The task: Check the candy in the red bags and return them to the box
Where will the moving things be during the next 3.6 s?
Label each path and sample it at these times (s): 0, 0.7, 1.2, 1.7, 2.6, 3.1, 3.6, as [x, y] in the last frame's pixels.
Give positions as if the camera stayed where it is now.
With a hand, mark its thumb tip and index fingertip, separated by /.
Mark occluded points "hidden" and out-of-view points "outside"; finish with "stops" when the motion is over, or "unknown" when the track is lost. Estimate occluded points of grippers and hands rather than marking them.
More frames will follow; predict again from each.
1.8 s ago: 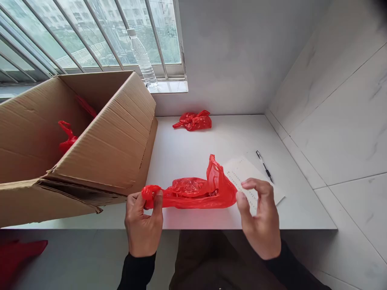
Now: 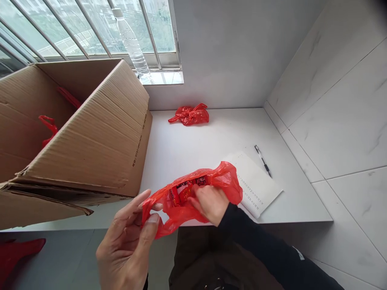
red plastic bag of candy: [190, 198] [188, 202] [194, 199] [194, 213] [183, 223] [201, 221] [197, 221]
left hand: [157, 216]/[146, 194] [158, 229]/[141, 197] [138, 231]/[141, 218] [143, 186]/[154, 205] [136, 199]/[154, 201] unknown
right hand: [192, 199]/[196, 196] [213, 188]/[212, 170] [240, 178]/[234, 166] [232, 198]/[218, 195] [217, 212]/[203, 210] [197, 194]/[188, 179] [202, 204]/[189, 193]

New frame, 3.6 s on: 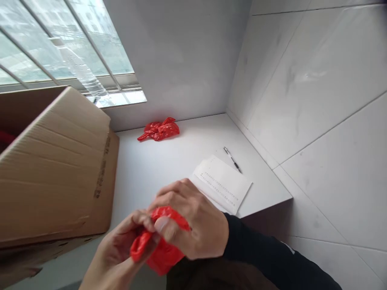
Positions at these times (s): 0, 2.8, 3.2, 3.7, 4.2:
red plastic bag of candy: [161, 130] [151, 151] [151, 236] [156, 239] [147, 241]
right hand: [161, 225]/[149, 217] [158, 168]/[159, 165] [162, 209]/[158, 203] [176, 207]/[177, 204] [181, 217]/[181, 212]

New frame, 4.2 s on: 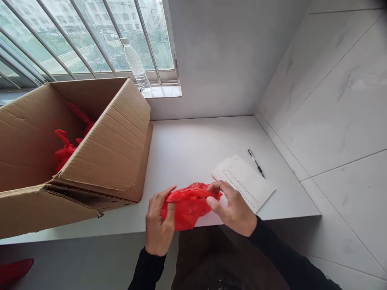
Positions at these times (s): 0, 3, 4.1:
red plastic bag of candy: [189, 205] [191, 211] [192, 215]
left hand: [173, 200]/[176, 189] [160, 215]/[160, 240] [167, 222]/[166, 221]
right hand: [208, 198]/[208, 195] [200, 212]/[190, 206] [206, 211]/[203, 202]

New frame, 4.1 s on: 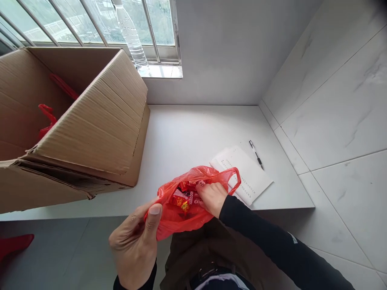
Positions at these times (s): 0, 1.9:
red plastic bag of candy: [186, 201] [206, 261]
right hand: [201, 198]/[199, 189] outside

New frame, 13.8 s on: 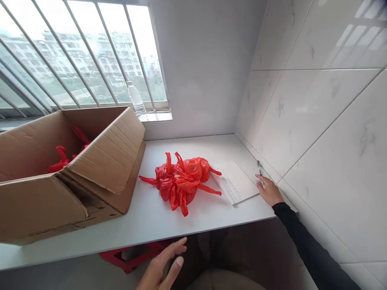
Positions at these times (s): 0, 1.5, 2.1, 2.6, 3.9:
red plastic bag of candy: [197, 169] [197, 191] [196, 197] [193, 198] [205, 217]
black and clear pen: [261, 172] [247, 162] stops
right hand: [258, 180]/[255, 174] [205, 177]/[201, 174] [219, 173]/[219, 175] [215, 187]/[207, 184] [223, 209]/[221, 204]

